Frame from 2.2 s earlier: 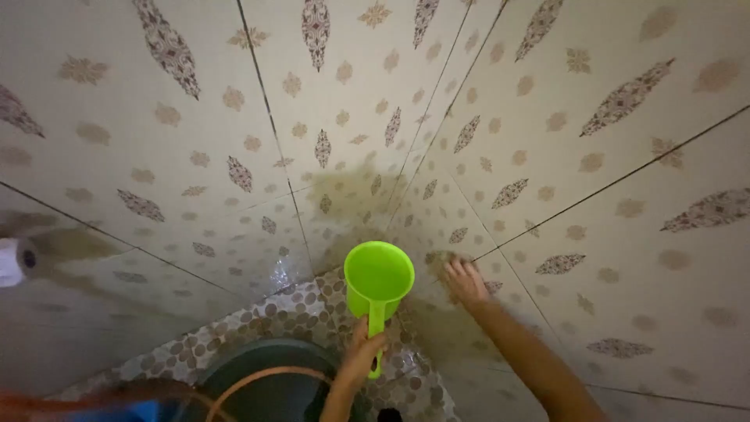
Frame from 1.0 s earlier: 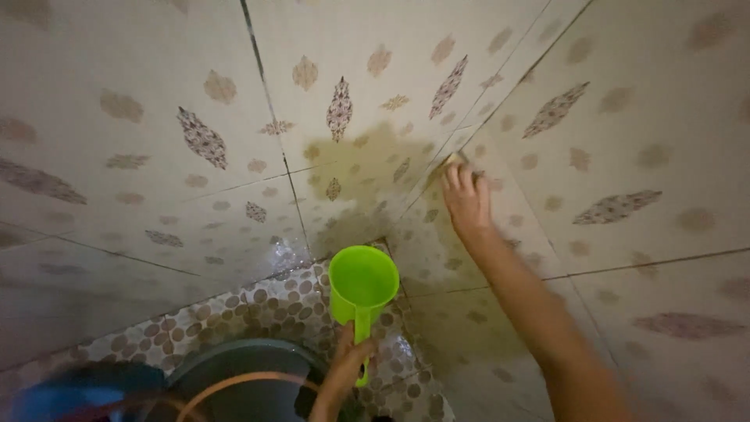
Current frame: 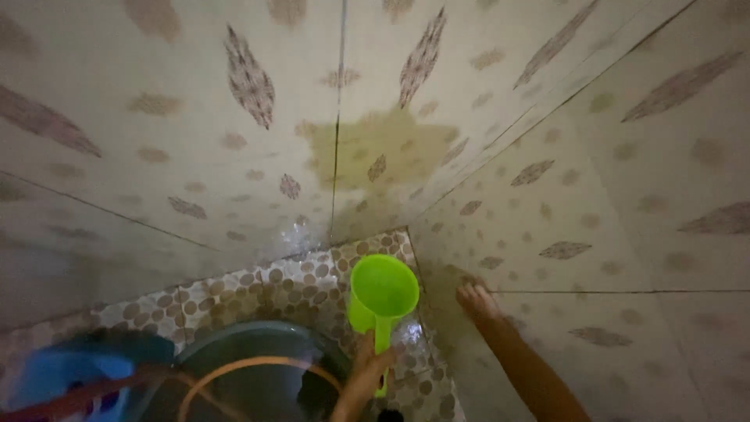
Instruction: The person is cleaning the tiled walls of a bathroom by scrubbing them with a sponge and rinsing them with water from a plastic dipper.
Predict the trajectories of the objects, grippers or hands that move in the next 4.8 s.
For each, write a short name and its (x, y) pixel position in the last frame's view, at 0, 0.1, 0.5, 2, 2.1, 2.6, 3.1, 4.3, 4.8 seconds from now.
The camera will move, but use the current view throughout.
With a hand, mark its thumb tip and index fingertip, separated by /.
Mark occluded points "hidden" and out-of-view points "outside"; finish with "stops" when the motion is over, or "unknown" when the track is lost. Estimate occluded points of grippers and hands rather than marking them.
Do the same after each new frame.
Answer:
green plastic dipper: (383, 299) (390, 297) (403, 299) outside outside outside (449, 403) (436, 398) outside
yellow and green sponge: (469, 285) (477, 258) (485, 253) (631, 398) outside (576, 319) (528, 283) (506, 387) (712, 305)
left hand: (396, 345)/(393, 334) (403, 350)/(395, 345) (415, 355)/(411, 342) outside outside outside outside outside outside
right hand: (464, 303)/(456, 289) (475, 298)/(463, 263) (492, 288)/(471, 260) outside/(612, 409) outside (581, 364)/(563, 323) (517, 326)/(517, 290) (511, 389)/(502, 377) (689, 361)/(689, 315)

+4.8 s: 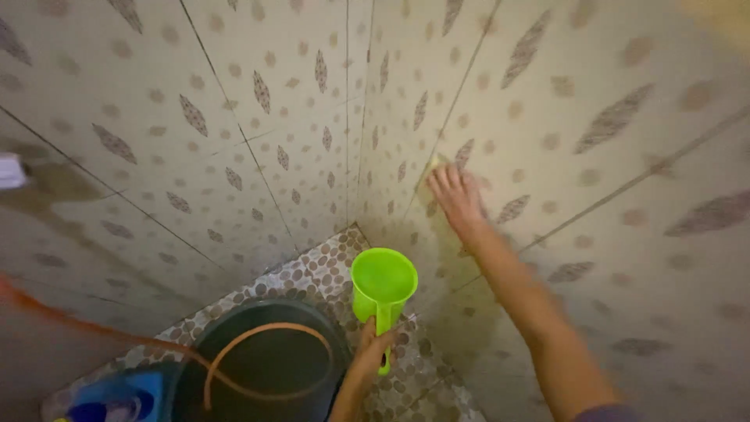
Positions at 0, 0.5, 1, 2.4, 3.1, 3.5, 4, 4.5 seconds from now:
green plastic dipper: (383, 290) (404, 320) (325, 337) (453, 182) (465, 240) (515, 235) (567, 266) (552, 274)
yellow and green sponge: (438, 166) (497, 252) (420, 210) (440, 70) (498, 270) (651, 179) outside (733, 80)
left hand: (396, 333)/(393, 324) (412, 379)/(407, 375) (334, 413)/(329, 396) (466, 237)/(460, 231) (445, 332)/(435, 304) (500, 297)/(490, 292) (555, 324)/(543, 319) (537, 329)/(531, 317)
right hand: (447, 200)/(431, 175) (515, 283)/(489, 260) (441, 199)/(421, 205) (449, 54)/(446, 55) (511, 260)/(490, 264) (659, 183)/(659, 179) outside (725, 102)/(742, 89)

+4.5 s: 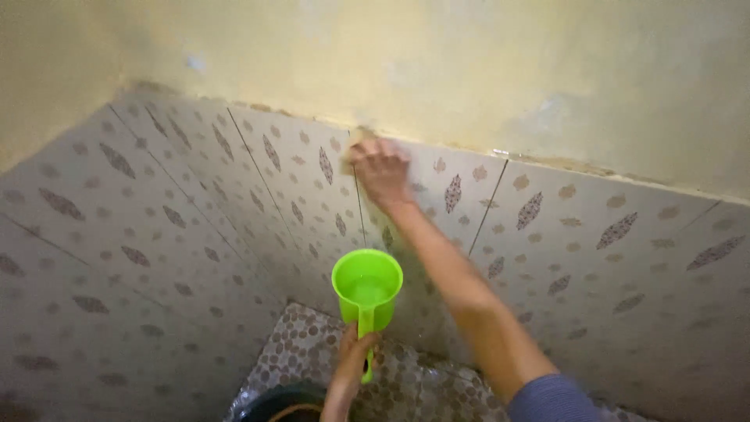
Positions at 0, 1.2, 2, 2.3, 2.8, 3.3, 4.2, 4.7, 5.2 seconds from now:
green plastic dipper: (367, 292) (418, 298) (382, 305) (362, 306) (343, 299) (331, 300) (373, 308) (401, 306) (411, 312)
yellow and green sponge: (360, 147) (461, 159) (443, 211) (427, 243) (396, 245) (337, 184) (468, 256) (556, 192) (532, 284)
left hand: (377, 333)/(371, 328) (414, 343)/(411, 338) (382, 352)/(379, 347) (365, 352)/(362, 347) (348, 340)/(347, 336) (337, 339)/(333, 337) (370, 350)/(368, 345) (395, 351)/(394, 342) (401, 354)/(400, 349)
right hand: (369, 155)/(364, 151) (457, 177)/(470, 171) (451, 222)/(452, 212) (449, 256)/(427, 247) (419, 258)/(389, 248) (353, 195)/(338, 192) (468, 260)/(468, 256) (536, 196)/(553, 204) (560, 293)/(550, 308)

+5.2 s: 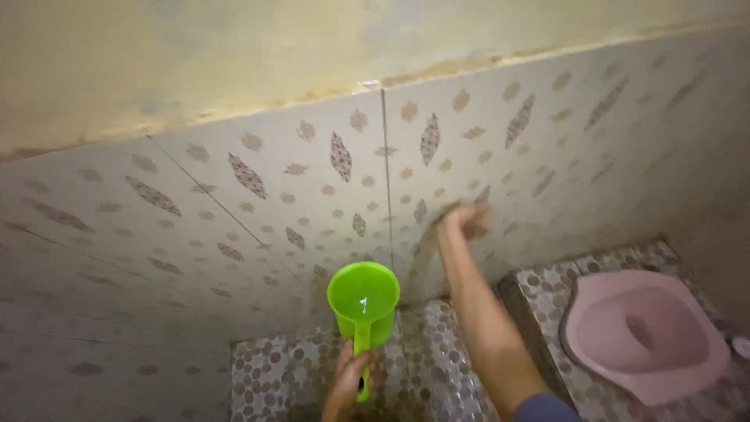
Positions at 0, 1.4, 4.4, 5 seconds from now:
green plastic dipper: (363, 306) (489, 265) (440, 304) (428, 317)
yellow and green sponge: (462, 212) (737, 44) (463, 207) (481, 205)
left hand: (375, 354)/(371, 351) (501, 307)/(494, 308) (455, 342)/(452, 337) (458, 353)/(450, 354)
right hand: (490, 208)/(486, 226) (715, 56)/(733, 51) (465, 217)/(472, 213) (501, 205)/(494, 209)

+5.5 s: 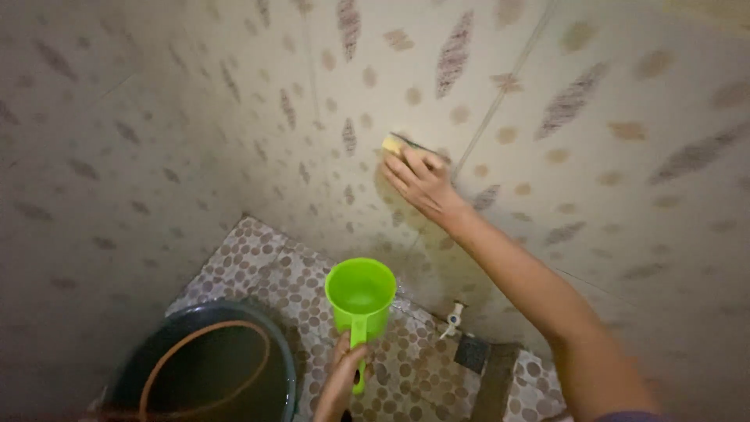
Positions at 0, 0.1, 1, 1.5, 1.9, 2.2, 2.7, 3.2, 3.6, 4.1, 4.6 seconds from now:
green plastic dipper: (360, 300) (350, 290) (302, 291) (304, 289) (293, 287) (295, 290) (293, 285) (298, 285) (304, 291) (336, 295) (364, 299)
yellow and green sponge: (402, 148) (381, 154) (374, 231) (329, 161) (315, 146) (379, 198) (322, 181) (330, 201) (334, 223) (397, 247) (437, 272)
left hand: (367, 349)/(367, 337) (359, 338)/(359, 323) (311, 328)/(313, 323) (315, 322)/(314, 323) (306, 323)/(304, 323) (306, 322)/(307, 319) (304, 320)/(303, 318) (307, 317)/(309, 310) (313, 323)/(313, 315) (344, 329)/(341, 328) (366, 333)/(363, 334)
right hand: (393, 172)/(391, 166) (382, 180)/(374, 173) (387, 243)/(364, 233) (343, 171)/(328, 170) (343, 172)/(312, 158) (393, 206)/(371, 202) (353, 206)/(320, 191) (356, 218)/(331, 213) (352, 238)/(329, 233) (421, 264)/(400, 252) (437, 285)/(428, 279)

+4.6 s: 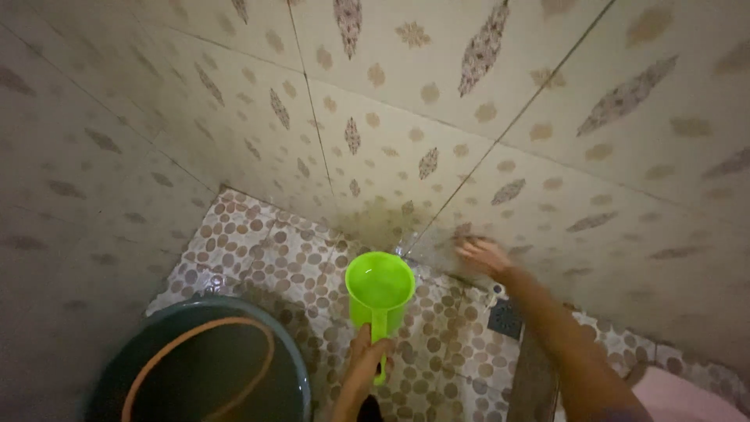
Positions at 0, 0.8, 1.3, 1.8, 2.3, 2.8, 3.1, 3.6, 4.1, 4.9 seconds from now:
green plastic dipper: (380, 294) (413, 299) (435, 283) (468, 283) (509, 290) (550, 312) (550, 307) (617, 331) outside outside
yellow and green sponge: (464, 243) (482, 246) (491, 233) (645, 220) (575, 285) outside (597, 296) outside hidden hidden
left hand: (389, 344)/(384, 344) (416, 346)/(412, 342) (432, 331)/(433, 321) (456, 332)/(453, 329) (491, 337)/(488, 330) (529, 353)/(527, 346) (528, 348)/(525, 341) (585, 382)/(582, 372) outside outside
right hand: (467, 259)/(453, 252) (500, 273)/(472, 253) (500, 236)/(488, 233) (623, 227)/(631, 227) (604, 299)/(588, 300) outside (616, 310)/(605, 316) outside unknown

